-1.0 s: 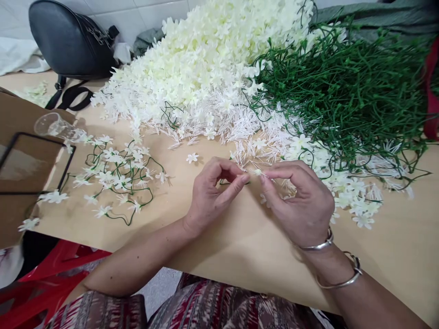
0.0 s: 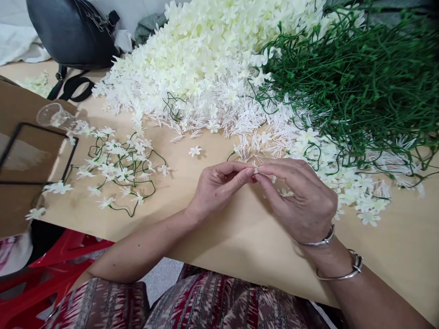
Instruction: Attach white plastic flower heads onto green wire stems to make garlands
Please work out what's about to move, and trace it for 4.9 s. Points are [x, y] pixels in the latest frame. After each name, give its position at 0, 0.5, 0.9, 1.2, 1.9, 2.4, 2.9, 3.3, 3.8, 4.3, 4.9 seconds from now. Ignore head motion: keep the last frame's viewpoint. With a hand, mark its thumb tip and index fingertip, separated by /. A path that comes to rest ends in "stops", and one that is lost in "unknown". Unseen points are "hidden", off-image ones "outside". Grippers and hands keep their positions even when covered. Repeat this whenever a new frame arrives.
white plastic flower head: [255, 170] [260, 169] [253, 172] [248, 166] [259, 171] [260, 170] [259, 170] [253, 170] [282, 159] [276, 165] [266, 173]
green wire stem with flowers: [230, 156] [230, 156] [230, 156] [230, 156] [230, 156] [230, 156] [230, 156] [230, 156] [243, 178] [239, 165] [244, 170]
left hand: [261, 172]/[261, 177] [255, 172]/[253, 166] [256, 171]/[249, 173] [254, 167]/[237, 170] [256, 175]/[253, 173] [259, 175]/[256, 174] [263, 182]/[256, 176] [259, 175]/[248, 173] [251, 185]/[249, 173] [247, 170]/[247, 172] [258, 178]/[251, 176]
right hand: [259, 176]/[253, 170] [269, 168]/[267, 169] [272, 165]/[267, 165] [273, 168]/[276, 172] [257, 175]/[260, 182] [257, 174]/[263, 176] [259, 172]/[259, 176] [249, 178]/[252, 171] [278, 157]/[283, 158] [275, 162]/[271, 165] [261, 169]/[260, 176]

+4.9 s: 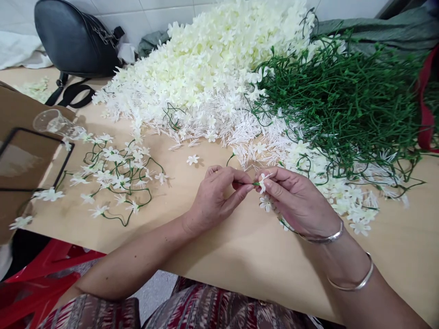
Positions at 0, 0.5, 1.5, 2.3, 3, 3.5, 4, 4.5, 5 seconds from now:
white plastic flower head: [263, 183] [262, 184] [252, 183] [255, 183] hidden hidden hidden hidden hidden
green wire stem with flowers: [241, 180] [241, 181] [238, 172] [235, 172] hidden hidden hidden hidden hidden
white plastic flower head: [265, 203] [265, 203] [265, 203] [265, 203] [265, 203] [265, 203] [261, 204] [244, 172] [253, 180]
left hand: [255, 188]/[249, 186] [257, 189]/[249, 187] [250, 185]/[245, 185] [252, 186]/[246, 187] [155, 159]/[141, 146] [236, 187]/[244, 180] [266, 214]/[264, 200] [241, 166]/[248, 168] [253, 184]/[263, 172]
right hand: [258, 179]/[257, 186] [258, 182]/[256, 188] [250, 182]/[250, 184] [253, 183]/[254, 183] [283, 168]/[280, 160] [261, 183]/[256, 181] [282, 165]/[279, 172] [254, 184]/[255, 187] [254, 183]/[259, 182]

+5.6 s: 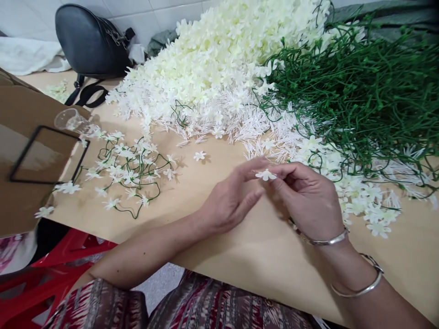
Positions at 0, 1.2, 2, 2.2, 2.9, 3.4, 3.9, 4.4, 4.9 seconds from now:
white plastic flower head: [265, 175] [260, 175] [250, 172] [243, 165] [247, 167] [256, 176] [256, 175] [253, 172] [252, 170]
green wire stem with flowers: [303, 227] [303, 227] [303, 227] [303, 227] [303, 227] [303, 227] [306, 224] [283, 166] [283, 168]
left hand: [259, 191]/[267, 166] [258, 176]/[256, 176] [251, 167]/[247, 169] [244, 159]/[237, 162] [250, 167]/[246, 163] [261, 173]/[250, 174] [264, 175]/[254, 174] [262, 171]/[251, 171] [256, 167]/[246, 169]
right hand: [265, 176]/[263, 175] [253, 177]/[256, 173] [262, 174]/[262, 178] [311, 154]/[301, 156] [277, 163]/[270, 164] [303, 153]/[298, 148] [305, 221]/[310, 227] [291, 169]/[287, 173] [291, 172]/[286, 170]

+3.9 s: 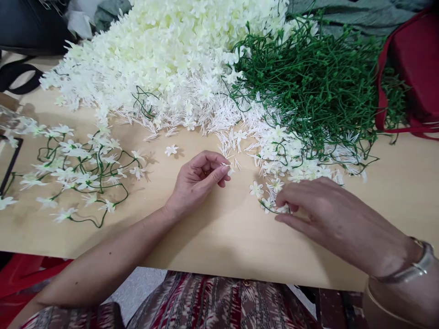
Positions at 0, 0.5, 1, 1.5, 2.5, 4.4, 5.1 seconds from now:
white plastic flower head: [228, 169] [225, 166] [224, 164] [228, 175] [250, 167] [230, 184] hidden
green wire stem with flowers: [276, 209] [256, 158] [256, 157] [261, 152] [270, 141] stops
left hand: [235, 168]/[226, 168] [233, 164]/[224, 164] [227, 160]/[220, 164] [231, 173]/[226, 172] [236, 179]/[240, 164] unknown
right hand: [275, 207]/[279, 212] [261, 160]/[259, 164] [261, 163]/[256, 161] [245, 190]/[236, 175] [255, 167]/[251, 164] [239, 181]/[233, 186] unknown

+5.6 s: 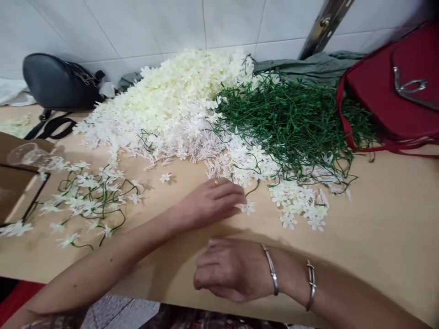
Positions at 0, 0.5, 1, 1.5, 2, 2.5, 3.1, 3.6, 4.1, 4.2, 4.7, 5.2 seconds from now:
white plastic flower head: hidden [211, 300] [231, 194] [224, 207] [223, 207] [232, 194] [228, 200] [234, 190] [235, 197] [234, 197] [230, 202] [230, 203]
green wire stem with flowers: [250, 174] [250, 174] [250, 174] [250, 174] [250, 174] [250, 174] [226, 180] [206, 185] [219, 205] [219, 207] stops
left hand: [238, 212]/[246, 206] [265, 208]/[278, 215] [218, 163]/[221, 162] [212, 155]/[216, 150] [210, 158]/[208, 153] [205, 151]/[206, 149] [254, 153]/[240, 160] [208, 168]/[210, 170] [221, 195]/[224, 192] [223, 197]/[226, 193] [224, 198]/[229, 197] [223, 202]/[230, 199]
right hand: [202, 281]/[201, 293] [219, 290]/[215, 306] [231, 195]/[230, 196] [226, 205]/[227, 205] [225, 206]/[224, 205] [232, 191]/[233, 193] [229, 196]/[230, 197] [233, 191]/[233, 188] [234, 196]/[235, 194] [232, 196]/[233, 196] [227, 199]/[232, 199] [225, 200]/[234, 201]

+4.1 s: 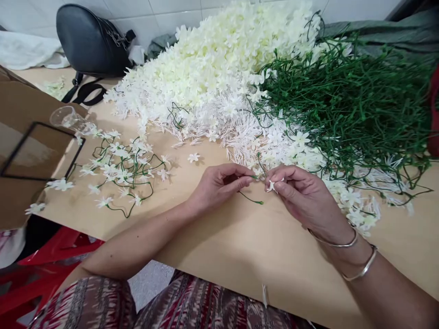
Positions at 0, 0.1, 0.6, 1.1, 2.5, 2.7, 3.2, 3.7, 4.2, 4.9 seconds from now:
white plastic flower head: [272, 186] [269, 185] [265, 189] [265, 191] hidden hidden [257, 170] [259, 180] [258, 181] [258, 175]
green wire stem with flowers: [249, 191] [248, 192] [247, 197] [250, 194] [239, 181] [237, 181] [243, 185] [245, 188] [245, 191] [244, 192]
white plastic stamen: [265, 294] [265, 294] [265, 294] [265, 294] hidden hidden [267, 170] [265, 174] [264, 177] [261, 169]
left hand: [256, 181]/[256, 178] [257, 183]/[258, 180] [257, 185]/[261, 184] [256, 188]/[263, 186] [245, 165]/[243, 169] [246, 164]/[242, 169] [254, 176]/[252, 175] [257, 181]/[255, 182] [257, 182]/[253, 184] [258, 176]/[254, 180]
right hand: [272, 184]/[270, 183] [269, 184]/[268, 183] [263, 186]/[266, 187] [261, 187]/[269, 189] [252, 297]/[257, 296] [276, 227]/[263, 226] [262, 175]/[261, 161] [257, 178]/[261, 180] [255, 180]/[260, 184] [258, 172]/[258, 172]

